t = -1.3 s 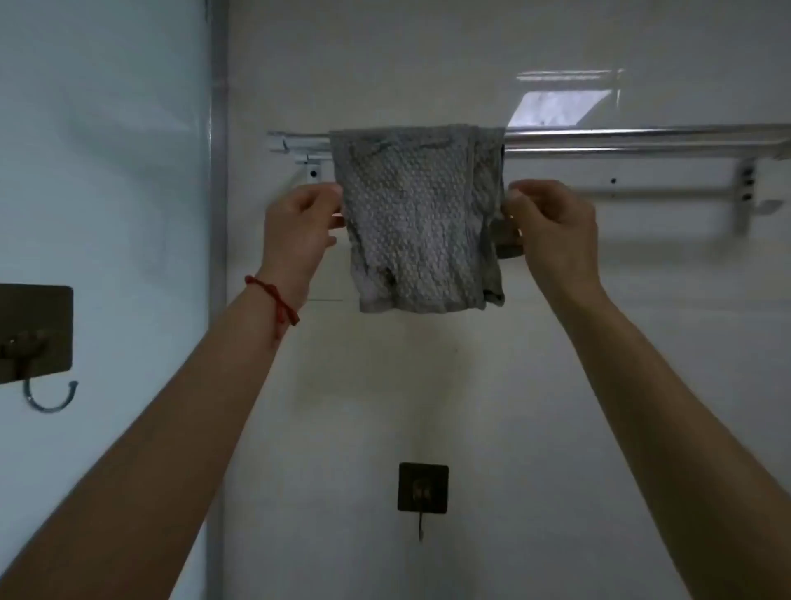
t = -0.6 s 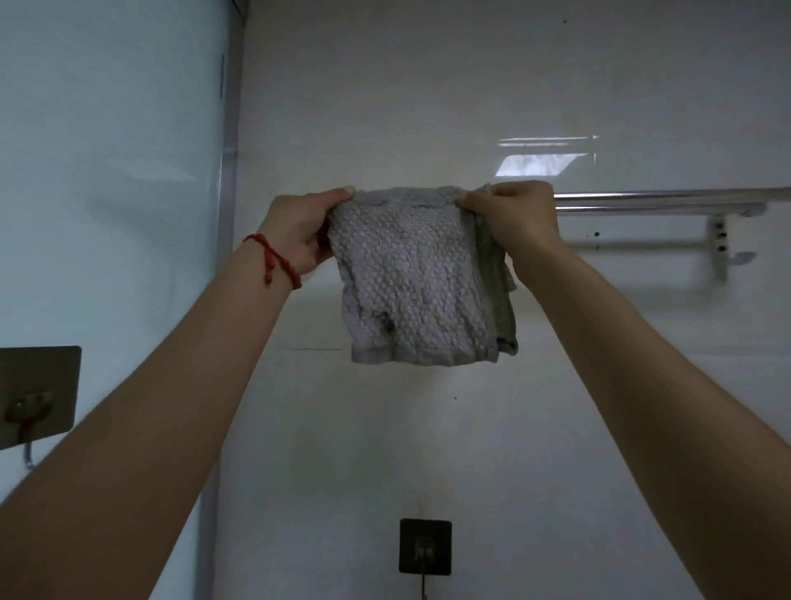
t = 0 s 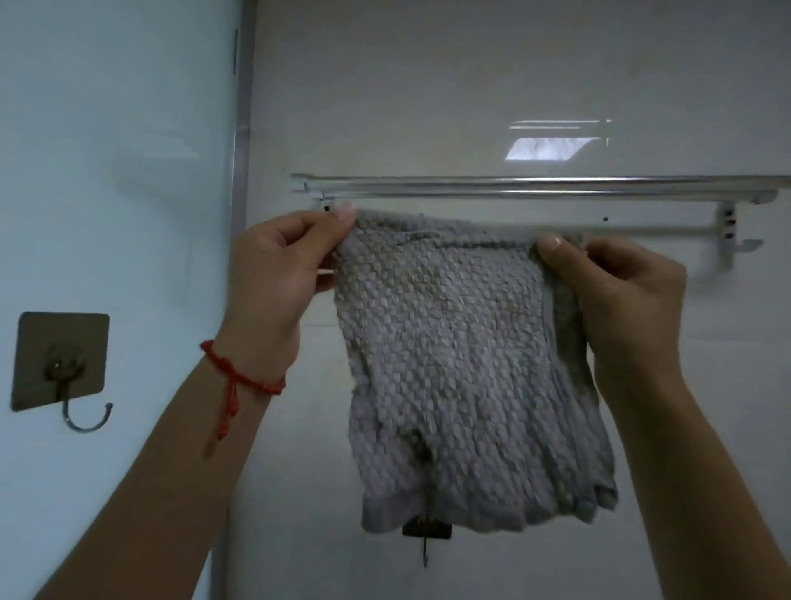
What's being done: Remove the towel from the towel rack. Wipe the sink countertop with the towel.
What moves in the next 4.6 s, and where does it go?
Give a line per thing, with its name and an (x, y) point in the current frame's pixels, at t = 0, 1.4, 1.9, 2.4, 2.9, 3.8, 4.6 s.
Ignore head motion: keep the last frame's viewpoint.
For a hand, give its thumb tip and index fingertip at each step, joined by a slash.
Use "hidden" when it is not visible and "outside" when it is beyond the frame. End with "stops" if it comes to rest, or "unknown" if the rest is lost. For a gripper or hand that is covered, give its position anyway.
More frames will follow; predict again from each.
gray textured towel: (470, 371) outside outside outside outside outside hidden
left hand: (350, 203)/(365, 219) outside outside outside outside outside unknown
right hand: (539, 235)/(543, 251) outside outside outside outside outside unknown

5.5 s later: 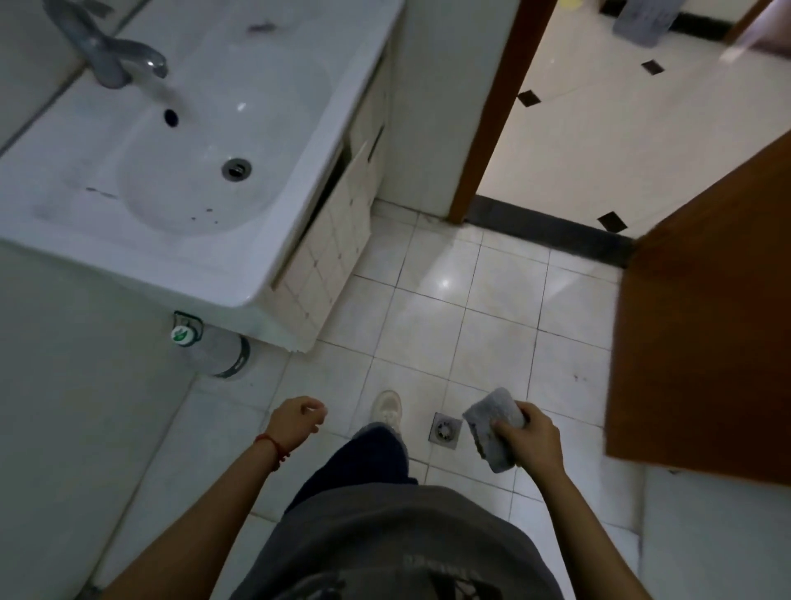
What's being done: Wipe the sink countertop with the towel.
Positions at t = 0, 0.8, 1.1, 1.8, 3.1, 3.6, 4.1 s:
gray textured towel: (493, 428) (400, 174) (326, 140) (134, 197) (99, 187) (93, 213) (153, 196)
left hand: (322, 408)/(326, 412) (333, 258)/(333, 260) (315, 241)/(311, 229) (185, 248)/(158, 276) (158, 236)/(135, 258) (149, 227)/(131, 255) (157, 235)/(130, 254)
right hand: (494, 422)/(504, 407) (397, 167)/(391, 160) (324, 143)/(302, 123) (123, 187)/(98, 171) (90, 187)/(90, 168) (97, 214)/(91, 207) (140, 185)/(155, 182)

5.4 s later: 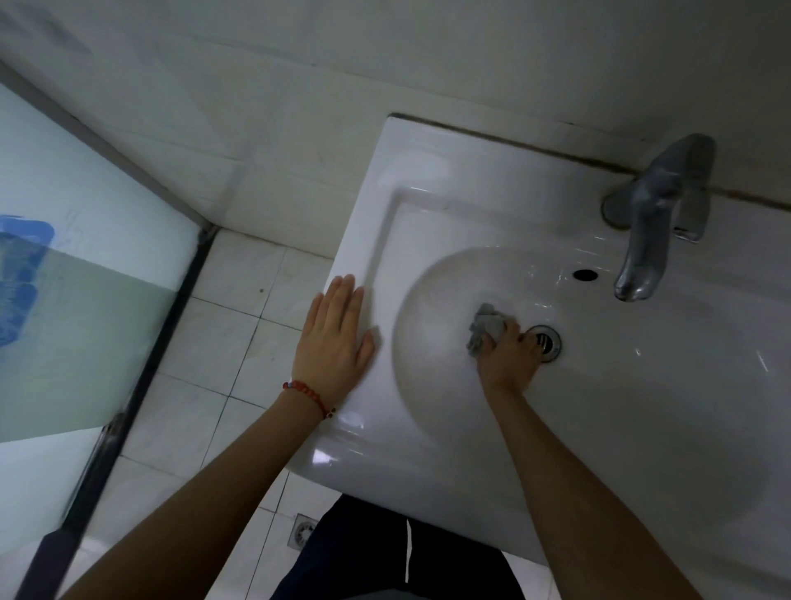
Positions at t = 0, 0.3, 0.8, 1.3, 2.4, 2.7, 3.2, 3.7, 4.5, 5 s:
gray textured towel: (489, 329) (450, 330) (477, 340) (494, 342) (635, 472) outside outside outside outside outside
left hand: (369, 330)/(354, 297) (371, 327)/(354, 294) (372, 327)/(354, 295) (371, 328)/(355, 294) (537, 428)/(511, 401) (659, 499)/(616, 453) (778, 582)/(742, 536) outside/(754, 517) outside/(758, 523) outside/(755, 522)
right hand: (487, 339)/(511, 328) (452, 336)/(468, 319) (475, 348)/(490, 333) (493, 349)/(505, 332) (639, 466)/(667, 454) (789, 548)/outside outside outside outside outside

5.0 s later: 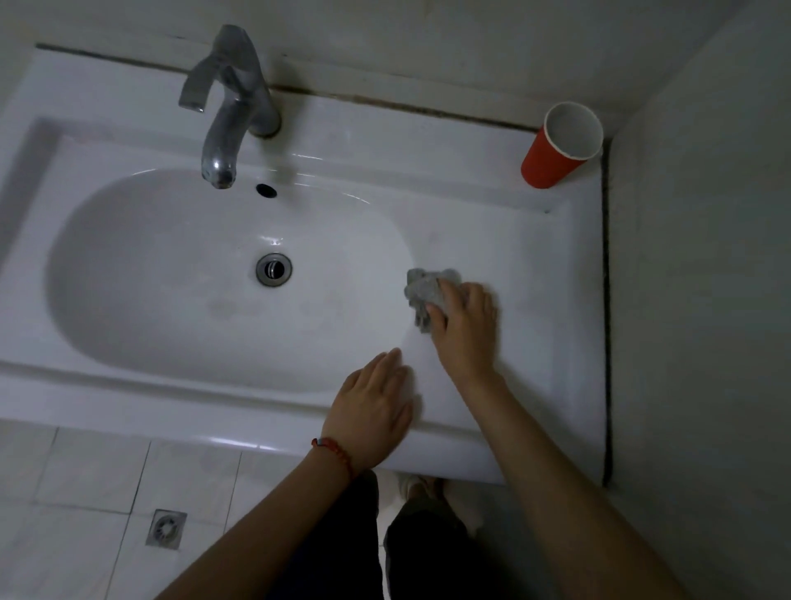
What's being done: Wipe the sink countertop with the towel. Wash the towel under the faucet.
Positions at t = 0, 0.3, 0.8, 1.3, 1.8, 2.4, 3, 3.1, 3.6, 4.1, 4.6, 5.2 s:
gray textured towel: (428, 294) (436, 231) (420, 261) (434, 310) (448, 316) (362, 332) (255, 262) (257, 255) (253, 243) (248, 244) (223, 231) (230, 236)
chrome faucet lever: (205, 74) (205, 74) (205, 74) (205, 74) (205, 74) (205, 74) (205, 74) (210, 73) (218, 69) (227, 62) (234, 72) (234, 72)
left hand: (409, 404)/(398, 377) (408, 402)/(398, 378) (410, 403)/(400, 379) (408, 405)/(399, 383) (411, 408)/(406, 369) (272, 313)/(280, 303) (165, 96)/(195, 114) (183, 82)/(191, 109) (195, 82)/(195, 102) (193, 62)/(211, 89) (214, 190)/(212, 208) (194, 193)/(195, 210)
right hand: (434, 306)/(441, 290) (441, 237)/(454, 222) (424, 269)/(436, 253) (438, 325)/(449, 305) (447, 329)/(466, 309) (361, 326)/(377, 305) (259, 251)/(278, 249) (259, 244)/(278, 241) (258, 232)/(273, 232) (256, 232)/(269, 230) (242, 222)/(237, 214) (270, 217)/(257, 225)

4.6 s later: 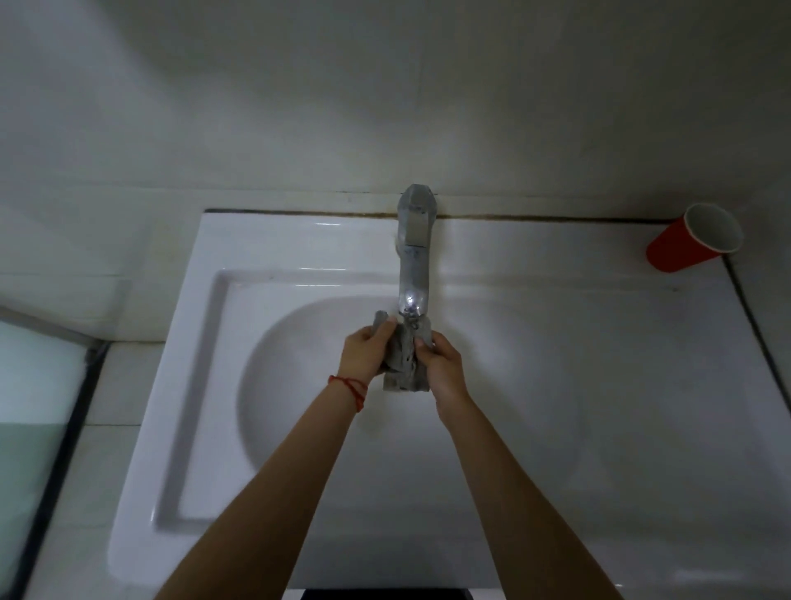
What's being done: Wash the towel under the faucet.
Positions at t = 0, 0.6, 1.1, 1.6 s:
gray textured towel: (404, 354) (401, 355) (404, 376) (399, 359)
left hand: (397, 319)/(399, 336) (364, 320)/(369, 336) (404, 340)/(405, 351) (367, 311)/(380, 338)
right hand: (416, 342)/(408, 334) (437, 333)/(415, 339) (408, 332)/(408, 342) (433, 348)/(435, 352)

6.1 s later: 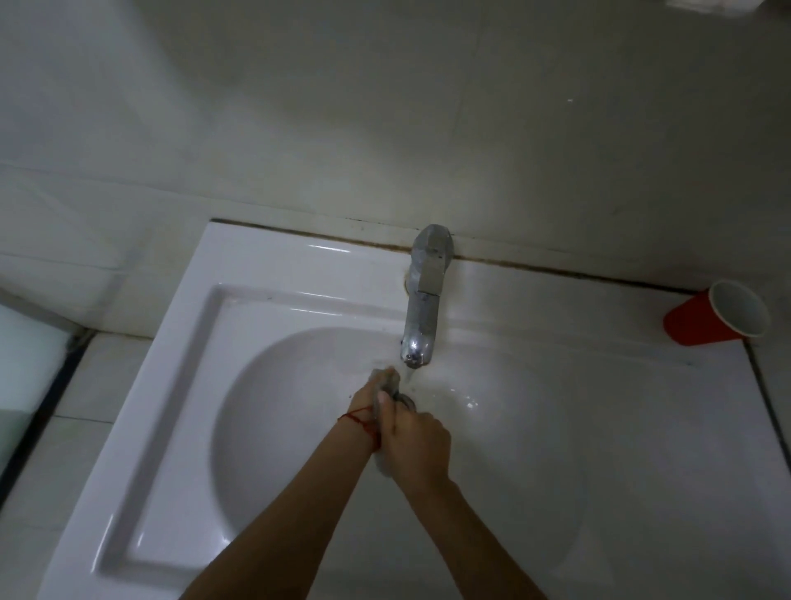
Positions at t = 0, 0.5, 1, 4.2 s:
gray textured towel: (389, 398) (403, 405) (404, 431) (406, 392)
right hand: (391, 382)/(395, 404) (434, 357)/(413, 373) (399, 390)/(399, 366) (439, 351)/(428, 381)

